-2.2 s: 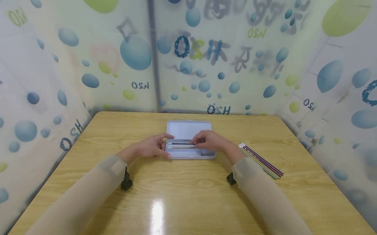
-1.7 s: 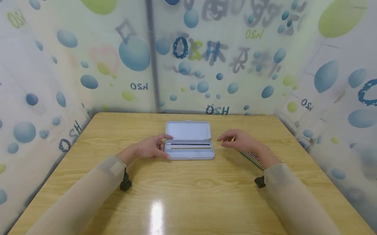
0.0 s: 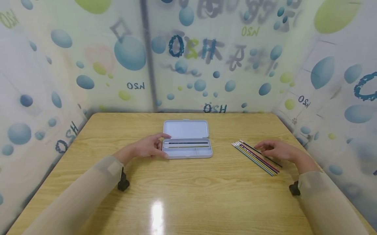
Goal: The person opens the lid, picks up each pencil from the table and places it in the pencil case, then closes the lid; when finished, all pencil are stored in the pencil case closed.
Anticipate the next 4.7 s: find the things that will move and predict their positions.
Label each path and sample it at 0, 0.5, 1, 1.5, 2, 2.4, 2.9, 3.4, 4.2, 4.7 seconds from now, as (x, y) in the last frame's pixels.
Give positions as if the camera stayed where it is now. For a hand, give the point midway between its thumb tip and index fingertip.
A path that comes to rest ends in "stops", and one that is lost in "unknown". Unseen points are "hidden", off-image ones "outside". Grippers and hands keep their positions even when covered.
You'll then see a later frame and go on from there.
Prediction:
black pencil: (261, 153) (261, 152) (260, 147) (250, 136) (232, 135) (216, 136) (200, 139) (190, 143) (186, 144) (187, 145)
right hand: (255, 151) (255, 151) (256, 147) (245, 138) (228, 137) (214, 138) (199, 140) (189, 143) (185, 144) (196, 140)

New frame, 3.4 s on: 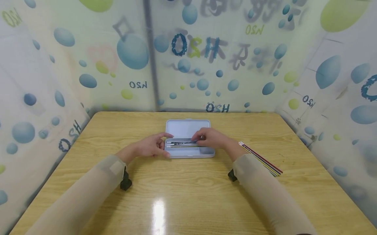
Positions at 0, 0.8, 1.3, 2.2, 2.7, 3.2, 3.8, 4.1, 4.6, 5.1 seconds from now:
red pencil: (262, 157) (262, 157) (262, 157) (262, 157) (262, 157) (262, 156) (262, 153) (262, 150) (255, 139) (235, 137)
right hand: (192, 143) (188, 144) (198, 140) (252, 148) (256, 154) (257, 153) (256, 152) (257, 150) (250, 140) (231, 138)

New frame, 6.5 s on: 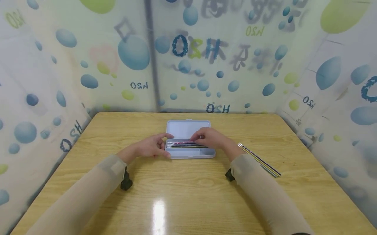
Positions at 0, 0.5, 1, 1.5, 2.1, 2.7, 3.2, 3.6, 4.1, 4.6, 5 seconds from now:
dark patterned pencil: (261, 159) (261, 159) (261, 159) (261, 159) (261, 159) (261, 159) (260, 158) (261, 157) (260, 155) (263, 149) (258, 140)
right hand: (190, 142) (187, 142) (191, 141) (211, 139) (242, 147) (254, 154) (253, 154) (254, 153) (255, 153) (259, 150) (253, 141)

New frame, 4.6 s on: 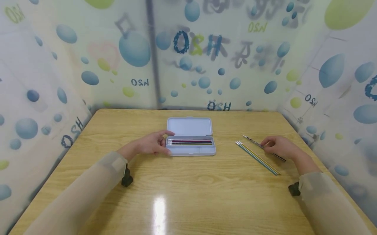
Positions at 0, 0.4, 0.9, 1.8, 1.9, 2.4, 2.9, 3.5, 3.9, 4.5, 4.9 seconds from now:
dark patterned pencil: (264, 148) (259, 139) (236, 136) (195, 139) (192, 140) stops
right hand: (260, 148) (254, 139) (232, 137) (193, 140) (192, 140) (188, 142) (193, 141) (225, 140) (245, 148) (252, 152) (253, 150)

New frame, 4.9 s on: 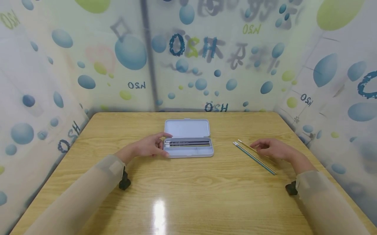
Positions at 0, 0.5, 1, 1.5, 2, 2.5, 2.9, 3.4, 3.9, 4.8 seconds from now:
yellow pencil: (258, 153) (257, 152) (256, 144) (242, 137) (224, 137) (203, 139) (191, 142) (188, 143) stops
right hand: (251, 150) (250, 149) (250, 143) (239, 138) (222, 138) (200, 139) (190, 143) (185, 143) (194, 141) (241, 147)

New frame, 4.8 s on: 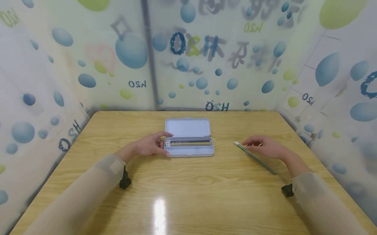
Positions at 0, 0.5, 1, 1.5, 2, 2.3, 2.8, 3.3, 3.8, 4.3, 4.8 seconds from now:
pale yellow pencil: (256, 158) (256, 158) (256, 158) (256, 155) (256, 152) (257, 152) (255, 140) (238, 139) (211, 139) (191, 144) (188, 144)
right hand: (241, 147) (248, 150) (247, 151) (247, 150) (248, 150) (249, 149) (248, 138) (229, 138) (205, 139) (189, 145) (184, 144)

